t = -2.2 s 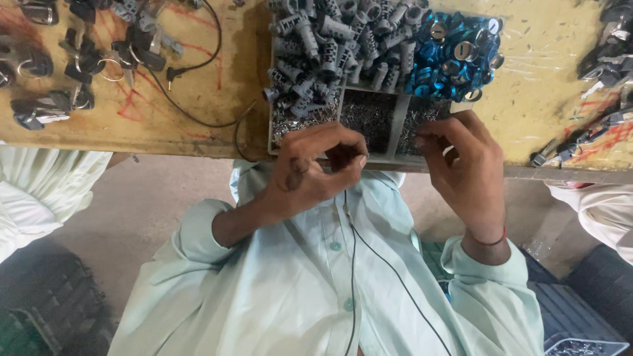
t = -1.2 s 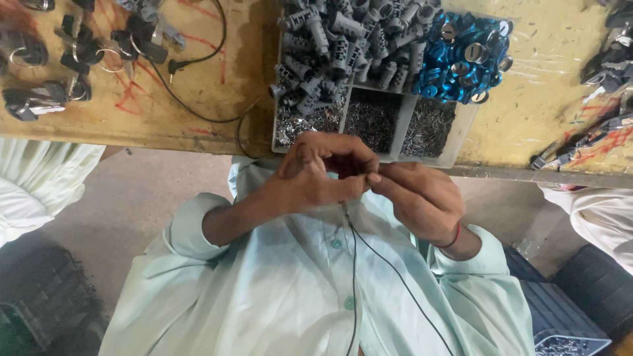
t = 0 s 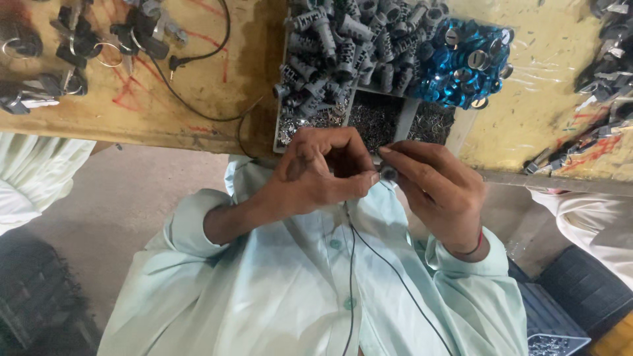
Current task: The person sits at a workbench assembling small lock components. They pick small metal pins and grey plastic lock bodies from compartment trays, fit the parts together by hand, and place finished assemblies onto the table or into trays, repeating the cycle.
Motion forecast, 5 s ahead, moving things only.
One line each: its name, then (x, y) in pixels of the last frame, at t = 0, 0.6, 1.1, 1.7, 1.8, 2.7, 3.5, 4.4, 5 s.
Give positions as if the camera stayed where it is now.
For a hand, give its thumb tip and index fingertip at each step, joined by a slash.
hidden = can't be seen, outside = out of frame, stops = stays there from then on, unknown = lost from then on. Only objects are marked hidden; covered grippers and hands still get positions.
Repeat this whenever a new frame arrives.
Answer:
grey plastic lock body: (389, 174) (381, 172) (384, 172) (379, 163) (387, 166) (386, 164) (364, 159) (363, 157) (365, 152)
blue metal lock cap: hidden hidden hidden hidden hidden (394, 162) (373, 163) (372, 161) (375, 155)
left hand: (374, 180)/(365, 174) (371, 179)/(359, 176) (378, 180)/(377, 157) (380, 173)/(382, 164) (383, 175)/(386, 167) (373, 173)/(375, 168) (363, 166)/(378, 146) (363, 169)/(376, 152) (366, 163)/(378, 146)
right hand: (392, 172)/(388, 153) (396, 175)/(385, 158) (382, 171)/(393, 151) (448, 59)/(461, 59) (437, 56)/(454, 56) (404, 168)/(403, 155) (570, 45)/(596, 33) (574, 70)/(577, 66) (604, 67)/(611, 61)

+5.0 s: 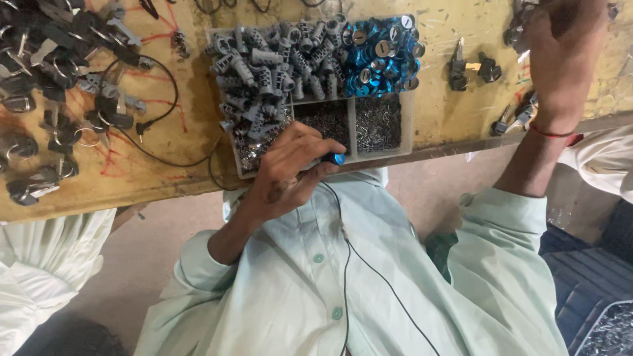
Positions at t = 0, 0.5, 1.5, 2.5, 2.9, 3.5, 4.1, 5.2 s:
grey plastic lock body: (328, 158) (327, 160) (355, 172) (361, 178) (349, 173) (459, 98) (420, 99) (420, 99)
blue metal lock cap: (338, 158) (337, 162) (365, 177) (370, 182) (357, 174) (389, 140) (425, 102) (425, 102)
black-headed keys on a ring: (458, 71) (458, 71) (499, 77) (543, 87) (400, 177) (463, 102) (435, 117) (435, 117)
left hand: (335, 168)/(337, 149) (335, 170)/(335, 151) (359, 190)/(365, 166) (365, 194)/(373, 171) (346, 182)/(355, 158) (310, 174)/(305, 157) (289, 169)/(281, 161) (339, 176)/(340, 161)
right hand: (539, 16)/(542, 8) (413, 127)/(417, 107) (521, 76)/(527, 76) (567, 79)/(552, 88) (393, 175)/(387, 159) (482, 126)/(499, 99) (340, 154)/(342, 146) (357, 171)/(364, 161)

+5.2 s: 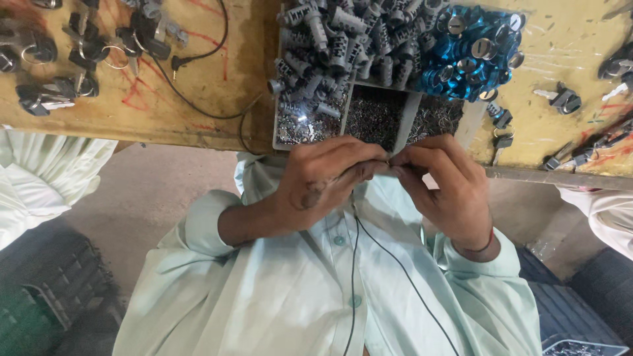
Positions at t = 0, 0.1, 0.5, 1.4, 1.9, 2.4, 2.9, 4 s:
grey plastic lock body: hidden hidden hidden hidden (400, 154) (384, 155) (389, 158) (386, 178)
left hand: (380, 170)/(386, 156) (383, 175)/(385, 161) (384, 173)/(387, 163) (383, 171)/(389, 158) (373, 216)/(376, 209) (368, 179)/(369, 174) (372, 169)/(370, 164) (383, 189)/(388, 175)
right hand: (396, 168)/(407, 159) (397, 169)/(415, 153) (436, 141)/(445, 136) (397, 168)/(405, 163) (371, 139)/(376, 122) (392, 163)/(385, 142) (402, 158)/(393, 146) (430, 118)/(438, 119)

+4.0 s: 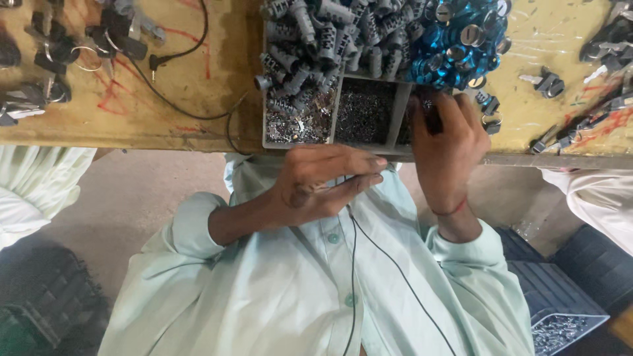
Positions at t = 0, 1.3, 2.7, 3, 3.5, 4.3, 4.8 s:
grey plastic lock body: (483, 99) (483, 99) (485, 99) (429, 129) (388, 143) hidden hidden
blue metal lock cap: (488, 103) (488, 103) (494, 101) (441, 132) (394, 151) hidden hidden
black-headed keys on a ring: (492, 121) (492, 121) (512, 121) (457, 155) (411, 175) hidden hidden
grey plastic lock body: (376, 171) (386, 167) (388, 173) (394, 171) (380, 186) hidden hidden
blue metal lock cap: hidden (392, 165) (398, 172) (402, 172) (389, 189) hidden hidden
left hand: (374, 182)/(378, 168) (376, 178)/(372, 175) (393, 181)/(402, 159) (383, 179)/(398, 160) (380, 198)/(383, 183) (319, 154)/(316, 143) (315, 146)/(314, 133)
right hand: (416, 109)/(424, 109) (398, 174)/(397, 159) (498, 130)/(527, 118) (438, 171)/(479, 174) (408, 183)/(427, 174) (399, 138)/(415, 105) (367, 131)/(373, 121)

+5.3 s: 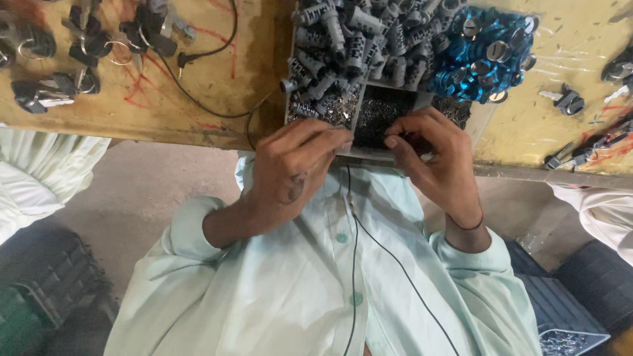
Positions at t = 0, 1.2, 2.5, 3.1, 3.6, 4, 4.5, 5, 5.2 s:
left hand: (337, 148)/(344, 137) (374, 170)/(375, 160) (384, 179)/(386, 171) (390, 178)/(390, 169) (393, 180)/(395, 170) (393, 167)/(399, 162) (392, 170)/(399, 162) (387, 176)/(390, 162) (376, 181)/(381, 169)
right hand: (391, 141)/(393, 134) (404, 155)/(411, 148) (462, 135)/(464, 134) (431, 143)/(441, 136) (463, 153)/(464, 149) (404, 170)/(414, 164) (414, 172)/(413, 166) (402, 166)/(409, 162) (393, 181)/(396, 171)

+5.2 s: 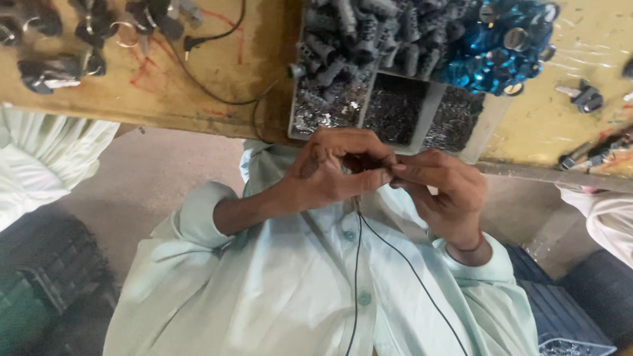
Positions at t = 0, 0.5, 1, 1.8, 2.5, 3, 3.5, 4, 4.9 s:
grey plastic lock body: hidden hidden hidden (390, 146) (402, 157) (400, 181) (401, 178) (406, 189) hidden
blue metal lock cap: hidden hidden hidden hidden hidden (473, 91) (408, 183) (413, 189) (421, 127)
left hand: (384, 175)/(390, 164) (374, 227)/(373, 220) (378, 223)/(375, 216) (375, 152)/(368, 150) (396, 167)/(397, 144) (390, 184)/(397, 167) (392, 185)/(403, 169) (402, 198)/(407, 184) (377, 240)/(384, 234)
right hand: (401, 177)/(405, 166) (328, 114)/(330, 91) (325, 108)/(325, 89) (404, 141)/(394, 127) (399, 164)/(412, 132) (479, 101)/(487, 97) (409, 193)/(418, 180) (420, 196)/(430, 188) (423, 141)/(436, 137)

